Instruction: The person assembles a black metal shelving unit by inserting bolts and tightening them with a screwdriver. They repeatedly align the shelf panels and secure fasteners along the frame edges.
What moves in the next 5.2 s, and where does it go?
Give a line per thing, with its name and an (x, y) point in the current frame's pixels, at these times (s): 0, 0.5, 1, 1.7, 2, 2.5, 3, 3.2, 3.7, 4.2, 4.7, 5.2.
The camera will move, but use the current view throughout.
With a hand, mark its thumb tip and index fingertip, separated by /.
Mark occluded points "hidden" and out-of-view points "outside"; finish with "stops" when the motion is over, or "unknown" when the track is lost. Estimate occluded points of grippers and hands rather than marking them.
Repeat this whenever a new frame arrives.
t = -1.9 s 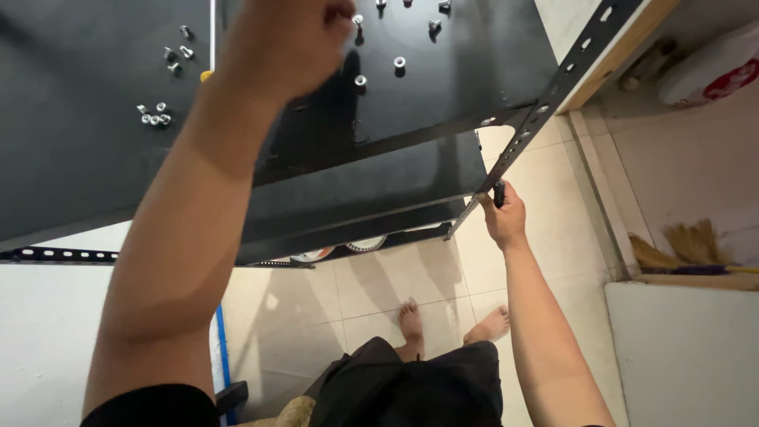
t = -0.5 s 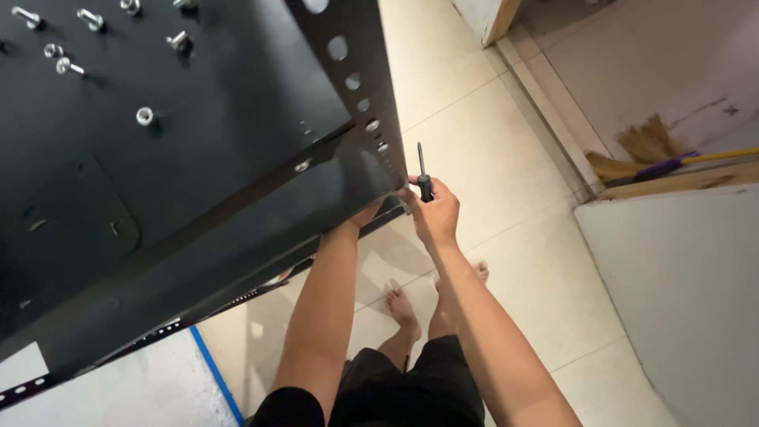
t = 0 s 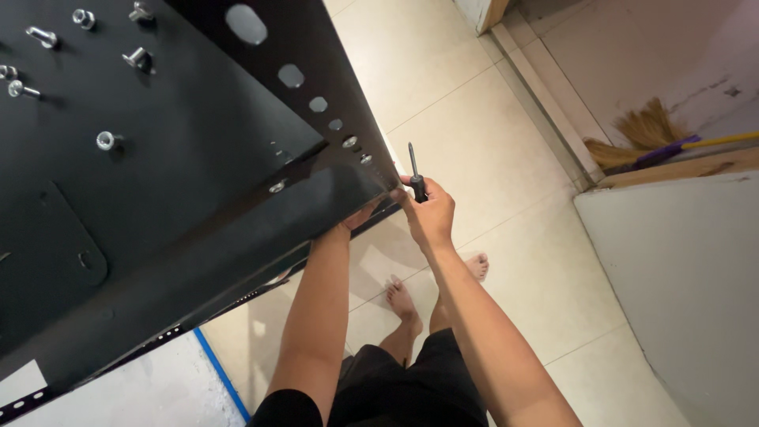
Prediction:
small black screwdriver: (417, 183) (418, 181) (419, 181) (418, 181) (417, 182) (419, 181) (416, 181) (417, 183) (415, 228) stops
left hand: (351, 171)/(353, 163) (355, 173)/(358, 164) (354, 172)/(359, 163) (356, 172)/(362, 162) (356, 171)/(364, 162) (358, 172)/(367, 161) (360, 172)/(370, 160) (363, 173)/(374, 161) (350, 172)/(370, 164) (352, 167)/(369, 161) (346, 168)/(366, 162) (340, 165)/(363, 158)
right hand: (391, 187)/(402, 182) (392, 188)/(403, 181) (393, 188)/(402, 181) (391, 187)/(402, 181) (390, 188)/(401, 183) (390, 188)/(400, 183) (390, 187)/(400, 182) (392, 190)/(402, 183) (416, 240)/(423, 215) (413, 241)/(415, 215) (413, 242)/(413, 219) (419, 244)/(415, 218)

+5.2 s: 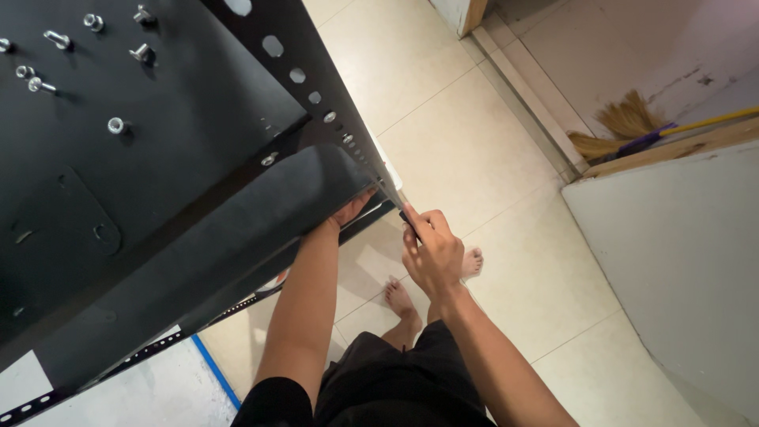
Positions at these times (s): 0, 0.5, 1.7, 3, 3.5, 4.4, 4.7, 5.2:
small black screwdriver: (404, 216) (405, 217) (407, 212) (401, 214) (402, 215) (420, 214) (434, 226) (395, 262)
left hand: (331, 164)/(353, 156) (334, 167)/(353, 160) (342, 169)/(361, 162) (332, 200)/(354, 189) (340, 190)/(351, 185) (383, 184)/(381, 181) (381, 185)/(379, 183) (360, 248)/(357, 232)
right hand: (408, 230)/(403, 205) (402, 222)/(406, 215) (406, 211)/(404, 220) (399, 218)/(403, 214) (399, 218)/(403, 212) (423, 219)/(426, 211) (437, 231)/(440, 224) (363, 254)/(385, 263)

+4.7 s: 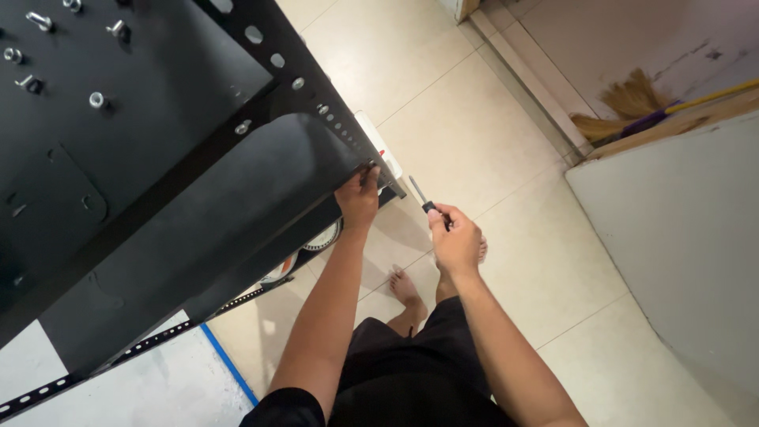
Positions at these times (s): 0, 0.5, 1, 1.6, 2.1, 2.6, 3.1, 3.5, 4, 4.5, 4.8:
small black screwdriver: (429, 208) (384, 237) (106, 131) (360, 264) (426, 199) (411, 176) (406, 170) (404, 173) (400, 173) (403, 167) (405, 165)
left hand: (376, 168)/(375, 167) (350, 225)/(347, 209) (39, 90)/(39, 68) (261, 264)/(257, 255) (108, 120)/(117, 111) (361, 181)/(356, 179) (368, 168)/(366, 164) (365, 162)/(364, 159) (366, 165)/(362, 158) (369, 161)/(364, 151) (369, 161)/(360, 145)
right hand: (433, 211)/(436, 205) (353, 230)/(375, 239) (141, 135)/(45, 116) (298, 257)/(297, 242) (394, 200)/(393, 195) (385, 175)/(387, 171) (379, 172)/(383, 168) (380, 169)/(387, 165) stops

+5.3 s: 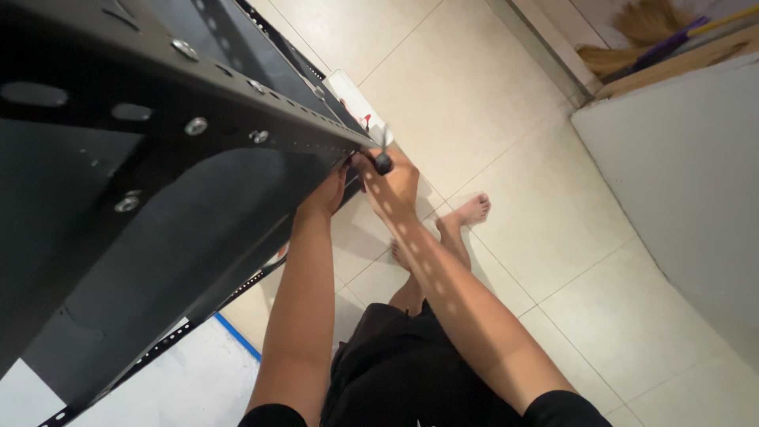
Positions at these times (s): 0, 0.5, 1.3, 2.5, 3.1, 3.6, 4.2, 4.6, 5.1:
small black screwdriver: (383, 161) (390, 158) (388, 154) (413, 179) (404, 176) (385, 160) (392, 161) (384, 159) (382, 150)
left hand: (345, 147)/(342, 131) (340, 147)/(340, 136) (339, 140)/(339, 132) (351, 169)/(355, 159) (352, 163)/(355, 157) (347, 166)/(351, 160) (341, 170)/(343, 163) (342, 167)/(346, 160) (347, 178)/(343, 155)
right hand: (357, 154)/(360, 154) (360, 158)/(365, 157) (360, 148)/(368, 148) (387, 176)/(387, 182) (379, 172)/(380, 171) (363, 158)/(361, 158) (371, 159)/(368, 162) (363, 157)/(364, 156) (359, 155)/(368, 138)

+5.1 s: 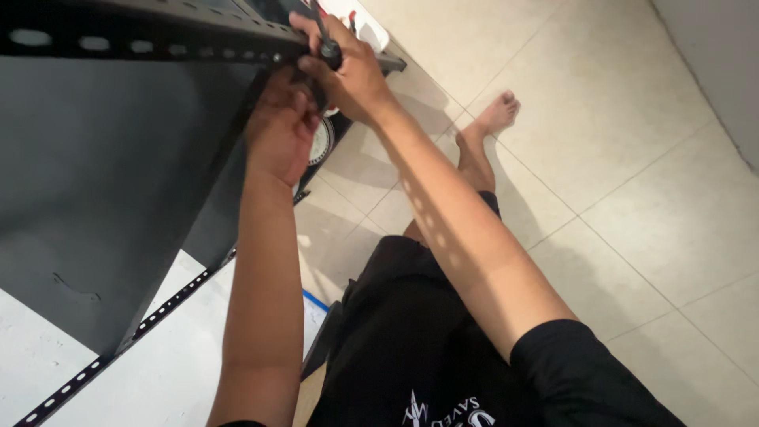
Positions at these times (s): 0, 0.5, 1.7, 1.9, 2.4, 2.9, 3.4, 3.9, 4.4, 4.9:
left hand: (303, 97)/(294, 67) (295, 65)/(293, 55) (270, 65)/(283, 53) (274, 67)/(284, 57) (262, 66)/(285, 58) (263, 63)/(281, 52) (251, 59)/(276, 52) (271, 49)/(290, 45) (286, 52)/(295, 47) (287, 59)/(300, 49)
right hand: (295, 62)/(309, 34) (293, 64)/(306, 37) (301, 64)/(310, 42) (301, 60)/(312, 44) (302, 60)/(316, 46) stops

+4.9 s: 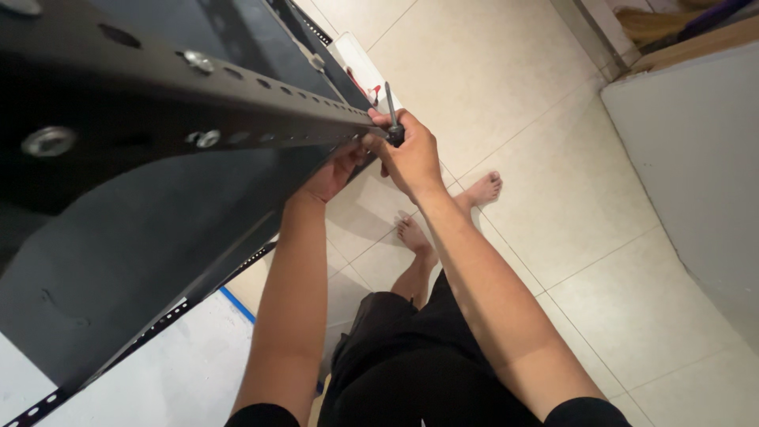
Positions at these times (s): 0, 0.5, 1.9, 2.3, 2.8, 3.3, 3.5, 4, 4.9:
small black screwdriver: (395, 132) (395, 131) (396, 180) stops
left hand: (350, 132)/(361, 125) (355, 128)/(359, 121) (354, 143)/(361, 138) (360, 143)/(363, 132) (359, 142)/(360, 130) (359, 144)/(359, 131) (360, 142)/(361, 130) (358, 146)/(359, 133) (383, 156)/(390, 153)
right hand: (367, 137)/(379, 128) (367, 136)/(378, 129) (390, 189)/(399, 166) (396, 187)/(399, 168) (385, 181)/(394, 166) (390, 184)/(401, 173) (393, 178)/(394, 180) (406, 169)/(399, 182) (397, 189)/(405, 183)

